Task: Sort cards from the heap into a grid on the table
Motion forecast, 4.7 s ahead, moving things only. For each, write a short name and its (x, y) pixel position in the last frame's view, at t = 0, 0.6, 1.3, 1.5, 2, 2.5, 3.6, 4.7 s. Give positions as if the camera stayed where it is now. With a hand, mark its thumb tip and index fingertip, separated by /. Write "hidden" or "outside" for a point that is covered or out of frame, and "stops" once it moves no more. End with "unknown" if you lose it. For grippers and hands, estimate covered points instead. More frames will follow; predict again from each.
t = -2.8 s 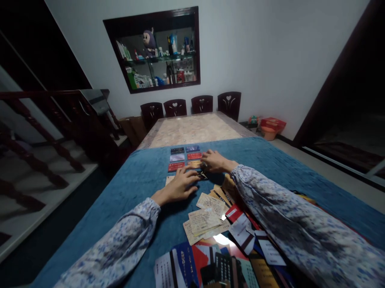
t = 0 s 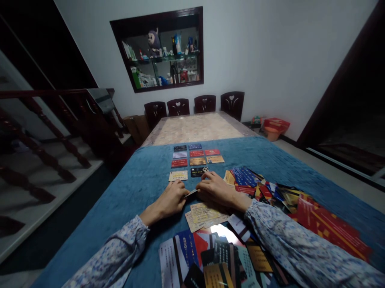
cream printed card: (191, 193) (192, 189) (193, 185) (194, 183) (194, 185) (194, 189) (191, 187) (175, 175)
left hand: (187, 197)/(190, 200) (184, 193)/(188, 196) (189, 193)/(192, 194) (188, 191)/(191, 190) (188, 187)/(191, 185) (185, 189)/(190, 186) (186, 195)/(190, 182) (170, 182)/(174, 172)
right hand: (198, 191)/(198, 192) (204, 189)/(202, 191) (201, 183)/(199, 184) (201, 180)/(198, 180) (196, 186)/(196, 183) (200, 186)/(196, 183) (204, 190)/(197, 180) (186, 180)/(186, 176)

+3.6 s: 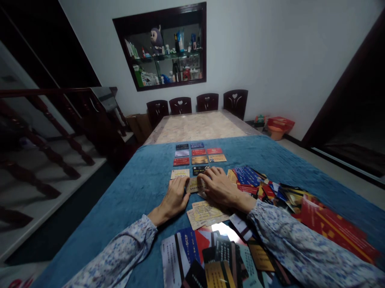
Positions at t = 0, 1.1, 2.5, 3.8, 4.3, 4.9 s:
cream printed card: (193, 185) (177, 172) (180, 173) (185, 172) stops
cream printed card: (207, 193) (207, 193) (207, 193) (207, 193) (207, 193) (215, 193)
left hand: (187, 193)/(192, 180) (172, 179)/(176, 170) (173, 178)/(177, 171) (187, 176)/(192, 175) (209, 184)/(215, 182) (210, 193)/(211, 187)
right hand: (206, 188)/(199, 178) (188, 178)/(188, 174) (189, 176)/(189, 173) (217, 168)/(214, 164) (235, 177)/(231, 176) (219, 200)/(217, 193)

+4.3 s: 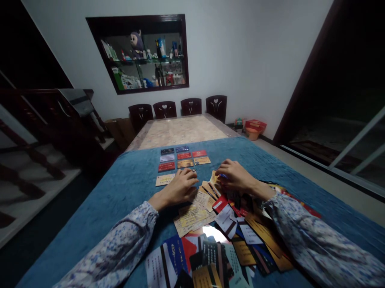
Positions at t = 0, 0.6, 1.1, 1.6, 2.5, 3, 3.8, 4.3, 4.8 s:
cream printed card: (202, 198) (201, 197) (200, 196) (197, 195) (197, 189) (197, 189) (196, 185) stops
left hand: (195, 188)/(201, 186) (196, 198)/(197, 191) (190, 201)/(197, 195) (188, 201)/(188, 201) unknown
right hand: (219, 179)/(216, 178) (205, 203)/(203, 196) (204, 195)/(205, 197) (204, 205)/(204, 199) (205, 188)/(205, 192) (207, 189)/(206, 192) (206, 187)/(198, 179) (204, 186)/(198, 179) (205, 183)/(199, 177)

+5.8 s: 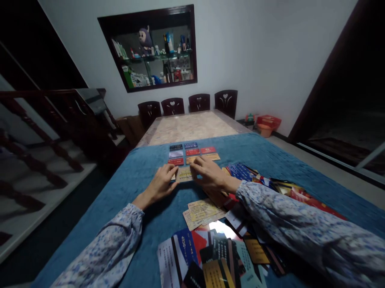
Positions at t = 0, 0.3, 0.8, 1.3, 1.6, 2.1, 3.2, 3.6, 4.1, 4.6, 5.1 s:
cream printed card: (184, 174) (175, 173) stops
gold card with black markings: (214, 196) (214, 196) (214, 196) (214, 196) (214, 196) (214, 196) (214, 196) (213, 196) (204, 193) (202, 194) (201, 191)
left hand: (176, 181)/(180, 169) (169, 181)/(174, 172) (167, 181)/(172, 173) (168, 181)/(173, 175) (168, 181)/(172, 176) (167, 180)/(172, 177) (195, 194)/(209, 185) (198, 198)/(216, 189) (196, 196)/(202, 193) (196, 196)/(200, 193) (193, 196)/(195, 199)
right hand: (196, 177)/(192, 171) (187, 177)/(185, 171) (184, 179)/(184, 175) (184, 180)/(184, 176) (184, 180)/(184, 176) (183, 178)/(182, 175) (219, 188)/(220, 188) (218, 197)/(217, 194) (209, 203)/(208, 192) (209, 202)/(208, 198) (209, 194)/(210, 198)

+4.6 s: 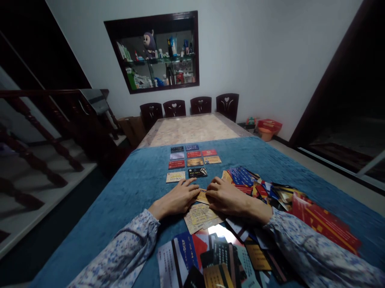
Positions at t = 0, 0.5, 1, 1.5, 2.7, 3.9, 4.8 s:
gold card with black markings: (203, 197) (202, 194) (202, 188) (202, 187) (201, 186) (197, 187) (199, 179)
left hand: (197, 199)/(201, 196) (194, 198)/(196, 202) (190, 189)/(198, 190) (193, 189)/(198, 190) (193, 189)/(198, 182) (188, 192)/(194, 183) (193, 188)/(196, 173)
right hand: (210, 205)/(209, 201) (210, 198)/(211, 201) (210, 186)/(209, 191) (212, 187)/(210, 190) (203, 186)/(203, 184) (207, 193)/(200, 182) (209, 183)/(204, 172)

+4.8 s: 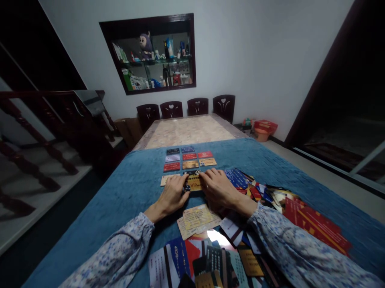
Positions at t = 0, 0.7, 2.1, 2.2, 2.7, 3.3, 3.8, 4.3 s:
gold card with black markings: (194, 182) (207, 163) (209, 160) stops
left hand: (187, 191)/(191, 177) (201, 172)/(202, 164) (204, 168)/(202, 165) (204, 167)/(202, 165) (203, 166)/(204, 163) (204, 166)/(204, 164) (207, 164)/(209, 161) (222, 179)/(237, 172)
right hand: (204, 186)/(199, 175) (216, 168)/(213, 165) (215, 165)/(214, 163) (215, 165)/(213, 163) (214, 164)/(213, 163) (215, 164)/(214, 162) (229, 169)/(227, 166) (243, 183)/(244, 182)

